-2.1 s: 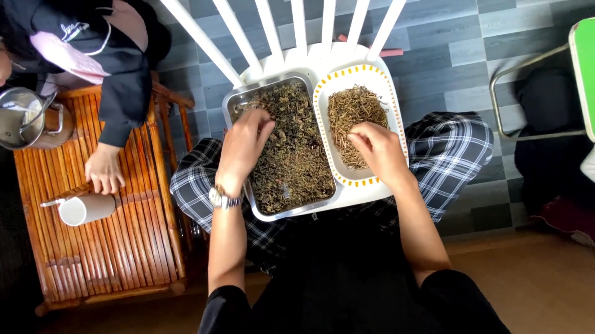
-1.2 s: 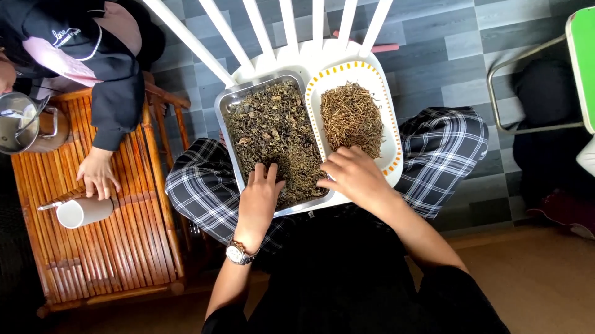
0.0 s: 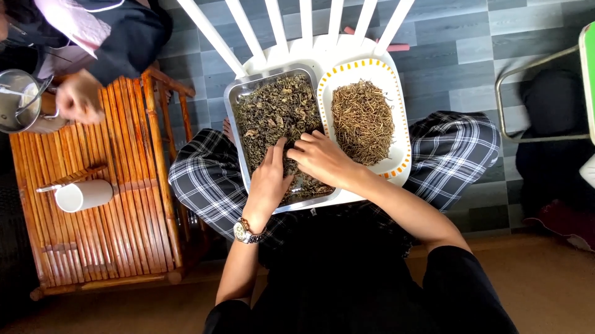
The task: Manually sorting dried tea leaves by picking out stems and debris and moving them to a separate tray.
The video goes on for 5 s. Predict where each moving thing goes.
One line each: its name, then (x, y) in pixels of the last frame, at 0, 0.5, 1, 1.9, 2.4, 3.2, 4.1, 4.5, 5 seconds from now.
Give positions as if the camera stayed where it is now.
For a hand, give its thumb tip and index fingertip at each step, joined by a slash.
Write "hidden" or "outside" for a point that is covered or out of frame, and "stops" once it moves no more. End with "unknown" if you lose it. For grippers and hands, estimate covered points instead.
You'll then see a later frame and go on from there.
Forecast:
left hand: (288, 178)/(282, 138) (281, 139)/(280, 129) (275, 149)/(271, 147) (286, 171)/(284, 171) (297, 179)/(295, 178) (287, 177)/(283, 163) (300, 171)/(293, 139) (277, 148)/(276, 143) (291, 139)/(296, 134)
right hand: (301, 161)/(293, 155) (301, 147)/(292, 135) (294, 155)/(295, 150) (296, 165)/(301, 165) (299, 172)/(305, 174) (367, 141)/(370, 138) (364, 143)/(367, 143) stops

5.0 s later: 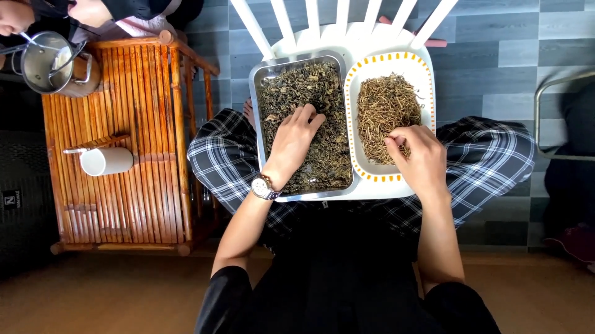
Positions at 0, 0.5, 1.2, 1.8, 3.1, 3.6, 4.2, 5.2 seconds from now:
left hand: (314, 125)/(320, 121) (311, 127)/(316, 124) (313, 125)/(321, 122) (305, 126)/(318, 119) (309, 104)/(310, 103) (294, 97)/(299, 96) (293, 94)/(293, 93) (294, 92)/(294, 90)
right hand: (388, 137)/(392, 137) (387, 138)/(390, 138) (385, 139)/(388, 138) (384, 140)/(388, 138) (374, 141)/(378, 138) (324, 124)/(325, 122) (314, 114)/(311, 112) (324, 115)/(317, 112)

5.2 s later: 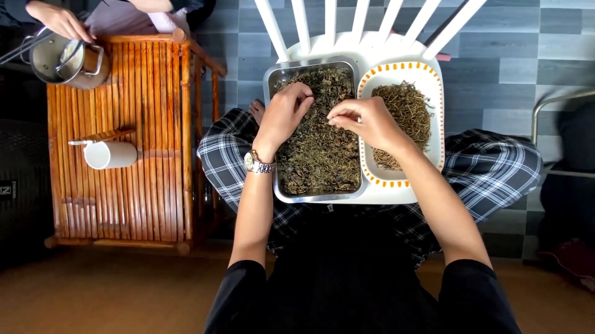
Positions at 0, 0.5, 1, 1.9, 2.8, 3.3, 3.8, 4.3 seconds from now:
right hand: (337, 120)/(331, 117) (332, 126)/(332, 125) (328, 134)/(327, 128) (331, 128)/(336, 127) (326, 137)/(328, 137) (329, 136)/(328, 135) stops

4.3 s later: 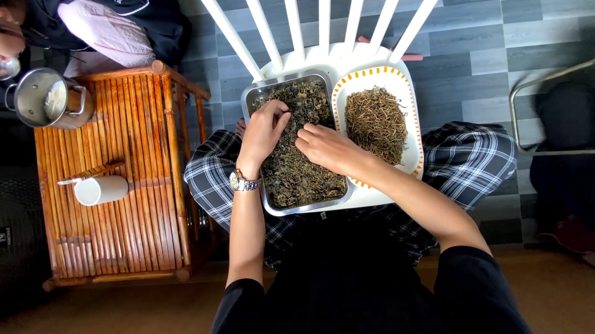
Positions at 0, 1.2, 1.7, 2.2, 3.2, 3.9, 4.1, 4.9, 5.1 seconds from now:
left hand: (286, 112)/(285, 109) (285, 112)/(285, 109) (283, 113)/(283, 110) (296, 126)/(294, 118) (258, 129)/(243, 119) (263, 128)/(245, 116) (259, 126)/(244, 115) (330, 167)/(317, 120) (330, 166)/(321, 124)

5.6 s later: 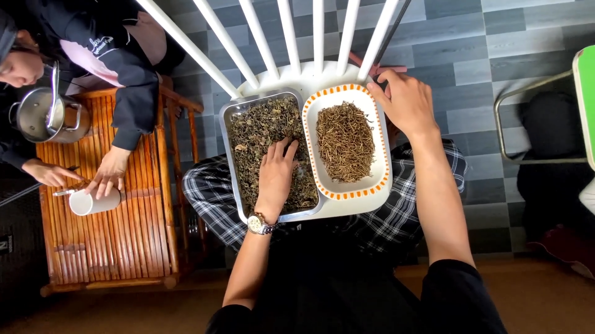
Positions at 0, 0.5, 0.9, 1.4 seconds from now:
left hand: (297, 162)/(296, 140) (286, 157)/(288, 147) (285, 154)/(284, 142) (290, 165)/(285, 160)
right hand: (373, 85)/(382, 83) (379, 83)/(385, 83) (378, 84)/(381, 81) (362, 88)/(365, 82)

